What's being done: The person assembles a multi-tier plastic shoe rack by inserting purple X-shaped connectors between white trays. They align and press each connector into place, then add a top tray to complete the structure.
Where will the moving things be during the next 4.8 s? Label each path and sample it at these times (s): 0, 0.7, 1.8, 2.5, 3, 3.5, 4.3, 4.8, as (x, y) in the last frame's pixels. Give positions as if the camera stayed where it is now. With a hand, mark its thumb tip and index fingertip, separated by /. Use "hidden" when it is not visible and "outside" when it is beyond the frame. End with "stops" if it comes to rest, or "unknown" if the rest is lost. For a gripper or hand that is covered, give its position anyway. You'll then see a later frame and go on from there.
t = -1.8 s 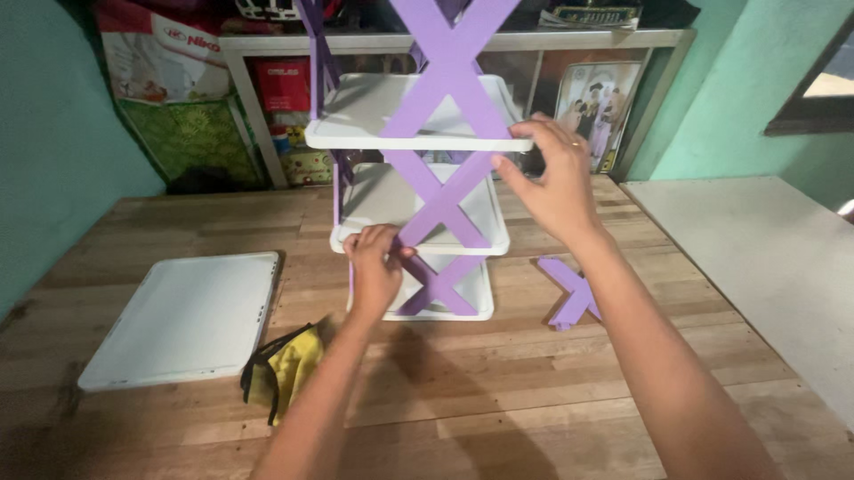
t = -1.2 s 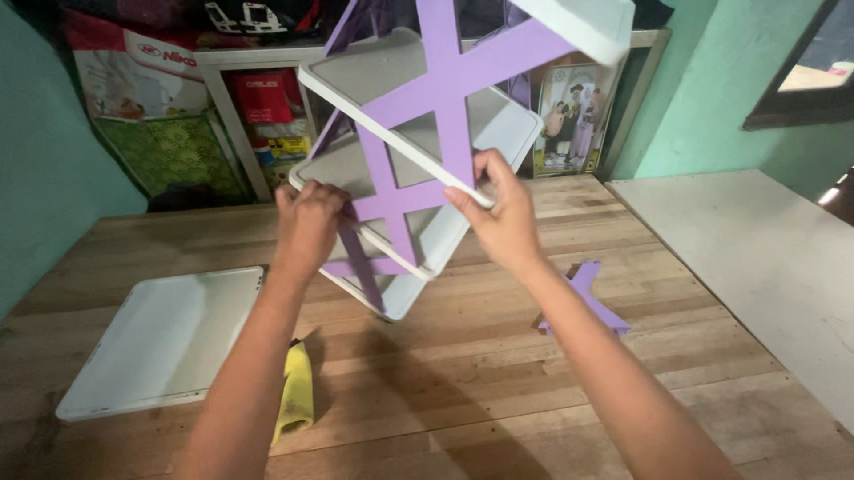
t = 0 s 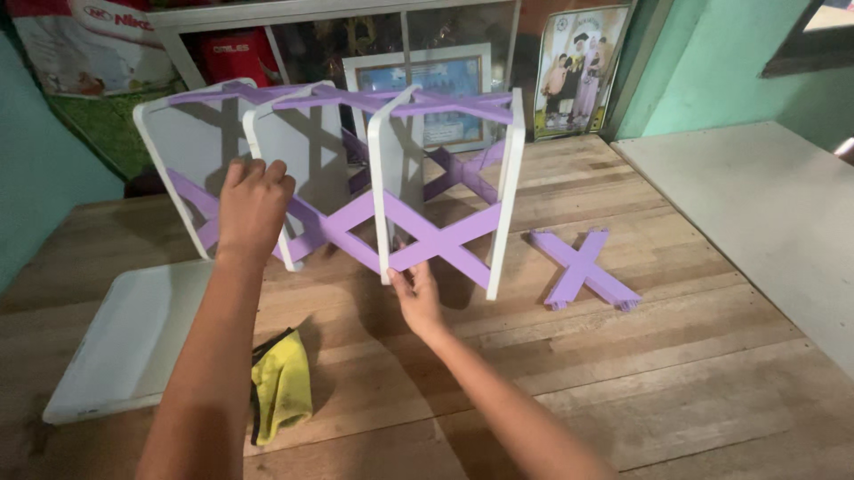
white and purple tiered shoe rack: (340, 180) (323, 168) stops
purple X-shaped connector: (582, 265) (582, 265) (582, 251) (556, 266) (548, 265) stops
left hand: (273, 194)/(280, 193) (297, 233)/(300, 204) (474, 291)/(467, 280) (475, 291)/(448, 269) stops
right hand: (392, 273)/(405, 246) (422, 302)/(417, 295) (607, 278)/(613, 254) (602, 280)/(576, 251) (590, 277)/(571, 255) stops

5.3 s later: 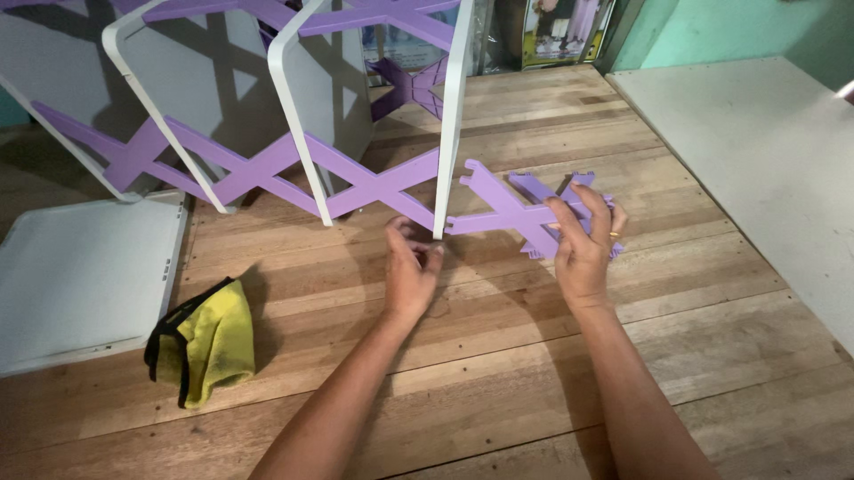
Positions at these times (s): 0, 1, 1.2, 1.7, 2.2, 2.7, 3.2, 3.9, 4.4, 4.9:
purple X-shaped connector: (519, 217) (524, 210) (519, 209) (521, 209) (515, 192) (516, 195) (514, 209) (523, 213) (522, 211) (514, 210)
left hand: (438, 248)/(404, 219) (455, 239)/(441, 229) (458, 239)/(435, 224) (452, 234)/(433, 224) (451, 233)/(435, 222) (449, 235)/(434, 223) (443, 234)/(434, 220) stops
right hand: (573, 231)/(547, 204) (571, 216)/(543, 188) (559, 212)/(543, 184) (541, 222)/(587, 187) (550, 226)/(540, 190) (489, 223)/(502, 202) (477, 229)/(478, 211) (475, 226)/(477, 216) (474, 224)/(474, 216) (466, 228)/(465, 217)

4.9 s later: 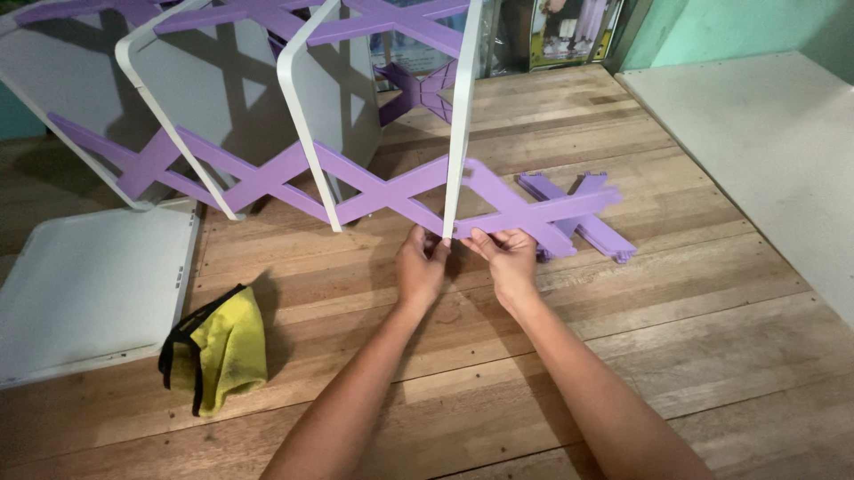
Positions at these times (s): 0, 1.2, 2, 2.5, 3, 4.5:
left hand: (447, 239)/(440, 231) (445, 240)/(407, 219) (461, 243)/(442, 215) (458, 247)/(442, 217) (460, 242)/(442, 211) (434, 236)/(434, 232)
right hand: (475, 233)/(474, 222) (479, 228)/(473, 222) (479, 229)/(473, 230) (471, 232)/(468, 225) (468, 232)/(464, 230) (461, 242)/(460, 236)

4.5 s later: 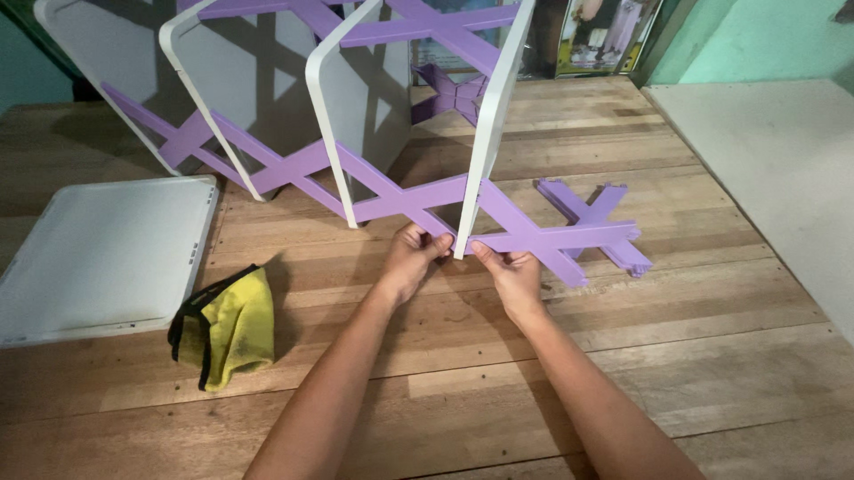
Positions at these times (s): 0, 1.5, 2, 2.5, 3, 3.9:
left hand: (449, 237)/(450, 233) (492, 219)/(433, 168) (519, 196)/(448, 157) (518, 193)/(464, 182) (518, 194)/(469, 185) (521, 218)/(464, 181)
right hand: (476, 246)/(476, 240) (495, 248)/(492, 255) (504, 198)/(469, 86) (491, 186)/(478, 109) (495, 187)/(481, 110) (503, 177)/(504, 184)

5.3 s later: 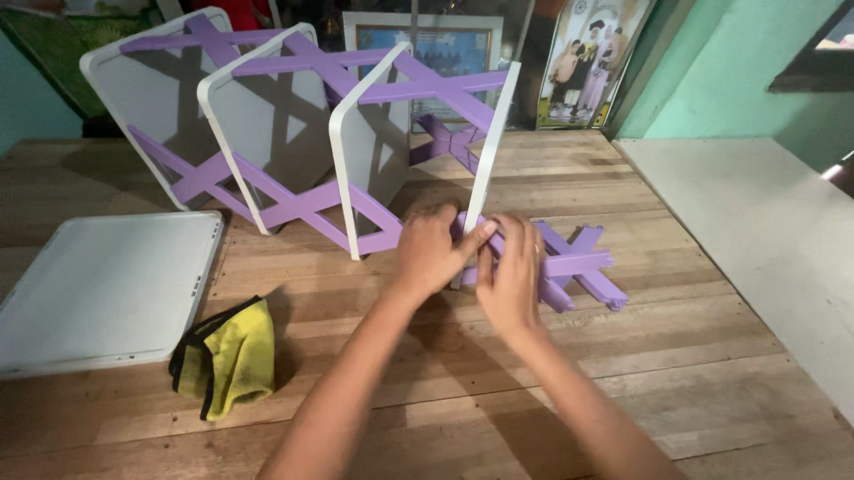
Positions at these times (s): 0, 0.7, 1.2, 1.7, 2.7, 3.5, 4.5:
white and purple tiered shoe rack: (320, 143) (319, 141) (325, 145) (317, 140) (315, 141) (317, 143) (298, 119)
purple X-shaped connector: (526, 267) (529, 266) (526, 269) (525, 265) (524, 266) (516, 272) (500, 298)
left hand: (492, 227)/(456, 229) (494, 221)/(456, 236) (476, 269)/(442, 230) (475, 290)/(445, 247) (463, 280)/(448, 259) (393, 240)/(358, 213) (370, 234)/(332, 226)
right hand: (490, 244)/(496, 225) (469, 309)/(473, 293) (486, 288)/(489, 269) (486, 277)/(478, 275) (474, 298)/(476, 286) (452, 235)/(474, 218) (432, 270)/(436, 264)

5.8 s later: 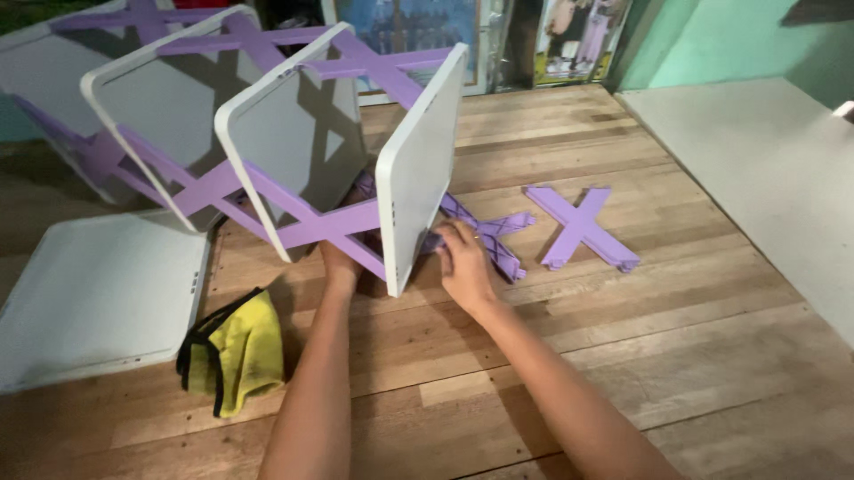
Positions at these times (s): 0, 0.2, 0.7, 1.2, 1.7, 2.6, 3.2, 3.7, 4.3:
white and purple tiered shoe rack: (267, 147) (263, 145) (264, 139) (265, 132) (247, 130) (242, 128) (242, 128) (247, 127) (254, 129)
purple X-shaped connector: (482, 232) (441, 210) stops
purple X-shaped connector: (579, 223) (579, 223) (577, 218) (541, 206) (498, 222) (476, 238) (489, 234) (483, 221) (477, 219)
left hand: (347, 220)/(352, 220) (364, 225)/(359, 227) (383, 289)/(387, 267) (403, 274)/(400, 259) (407, 261)/(394, 247) (409, 264)/(408, 256) (418, 261)/(418, 255) (405, 256)/(374, 229) (405, 259)/(380, 230)
right hand: (443, 248)/(439, 227) (519, 230)/(519, 210) (587, 239)/(600, 229) (553, 231)/(566, 210) (516, 237)/(523, 215) (519, 244)/(502, 222) (432, 262)/(431, 254) (429, 240)/(426, 234) (424, 240)/(424, 236)

